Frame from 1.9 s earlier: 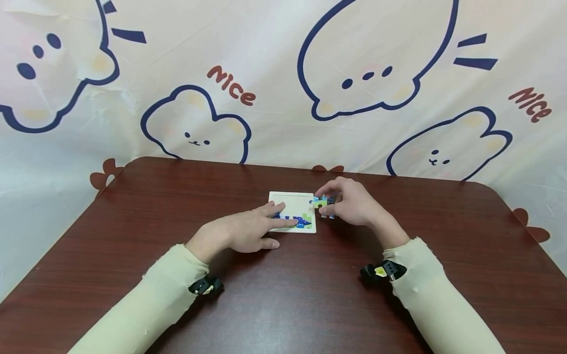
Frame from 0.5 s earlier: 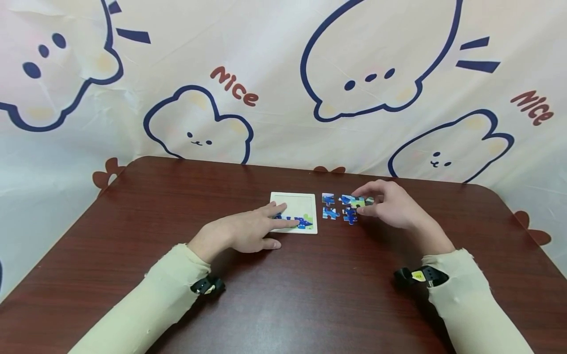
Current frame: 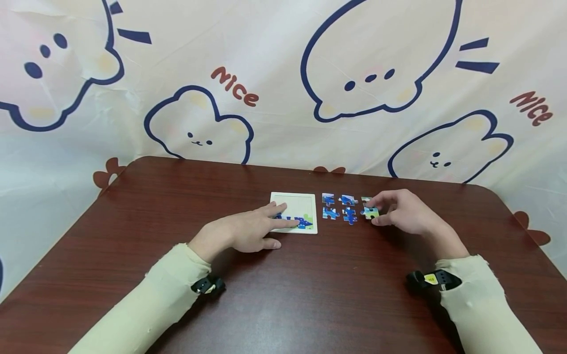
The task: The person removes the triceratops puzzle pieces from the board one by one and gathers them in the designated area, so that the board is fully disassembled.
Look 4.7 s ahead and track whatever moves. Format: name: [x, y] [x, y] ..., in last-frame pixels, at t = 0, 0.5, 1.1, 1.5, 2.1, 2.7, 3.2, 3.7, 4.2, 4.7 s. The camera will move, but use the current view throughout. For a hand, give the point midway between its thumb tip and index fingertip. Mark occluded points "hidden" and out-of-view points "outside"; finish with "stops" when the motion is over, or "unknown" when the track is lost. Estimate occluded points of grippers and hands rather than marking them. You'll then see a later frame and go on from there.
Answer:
right hand: [363, 213] [364, 217] [365, 216] [363, 216] [350, 210] [338, 213] [319, 216] [285, 218] [274, 219] [277, 220]

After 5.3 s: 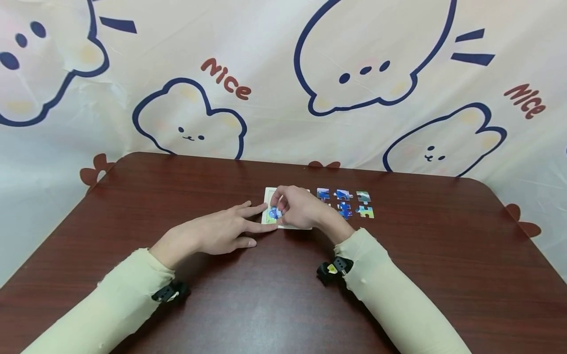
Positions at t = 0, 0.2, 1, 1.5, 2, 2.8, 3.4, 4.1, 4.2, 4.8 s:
green corner puzzle piece with blue patch: [273, 215] [273, 215] [272, 215] [273, 214] [274, 215] [274, 215] [275, 212] [290, 204] [297, 204] [319, 216]
right hand: [271, 216] [271, 215] [269, 215] [268, 215] [268, 215] [268, 214] [269, 211] [287, 203] [293, 203] [315, 216]

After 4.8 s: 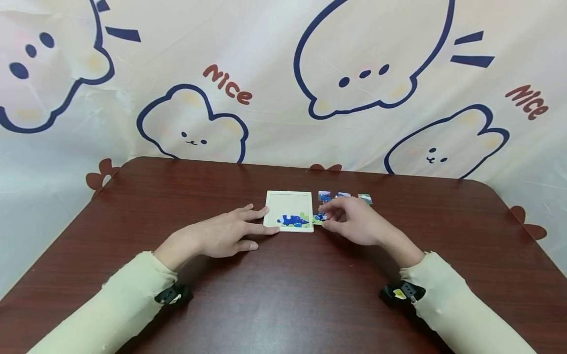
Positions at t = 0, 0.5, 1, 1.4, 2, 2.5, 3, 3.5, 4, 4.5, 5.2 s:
green corner puzzle piece with blue patch: [320, 218] [327, 228] [327, 228] [326, 229] stops
right hand: [316, 219] [324, 226] [322, 228] [323, 229] [316, 218] [291, 218] [283, 222] stops

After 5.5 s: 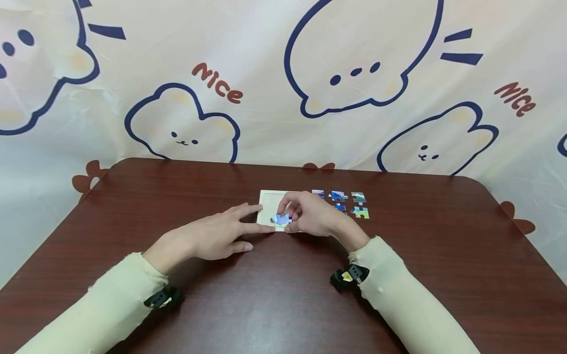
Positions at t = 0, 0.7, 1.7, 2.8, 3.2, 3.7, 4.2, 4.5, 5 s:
mostly dark blue puzzle piece: [283, 220] [282, 220] [281, 220] [279, 224] [280, 222] [304, 210] [334, 217] [340, 225] [343, 228]
right hand: [276, 223] [277, 223] [278, 222] [271, 229] [271, 226] [294, 214] [325, 220] [332, 226] [334, 230]

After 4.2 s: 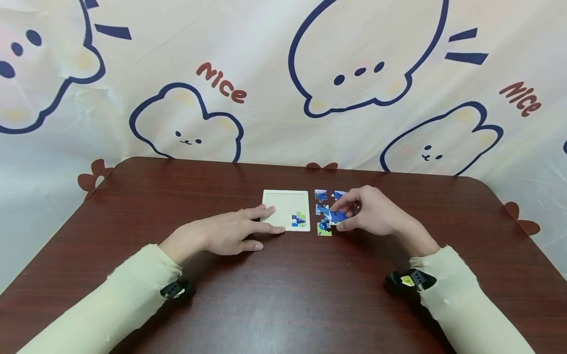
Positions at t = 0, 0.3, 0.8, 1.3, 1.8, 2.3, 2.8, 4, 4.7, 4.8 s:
mostly dark blue puzzle piece: [337, 216] [343, 224] [346, 228] stops
right hand: [328, 219] [335, 226] [337, 230] [337, 227] [311, 220] [293, 220] stops

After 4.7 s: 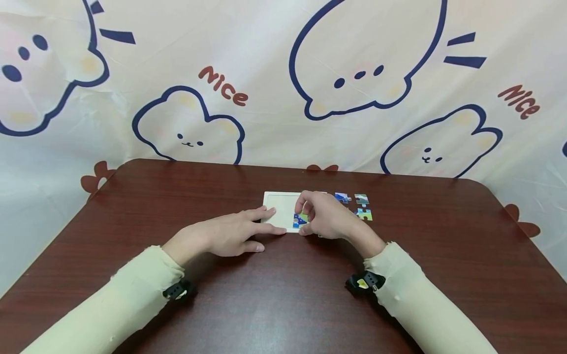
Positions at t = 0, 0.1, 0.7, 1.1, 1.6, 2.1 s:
corner puzzle piece with blue triangle: [300, 220] [300, 220] [301, 220] [316, 215] [351, 218] [368, 227]
right hand: [292, 224] [292, 224] [294, 223] [308, 217] [343, 219] [359, 228]

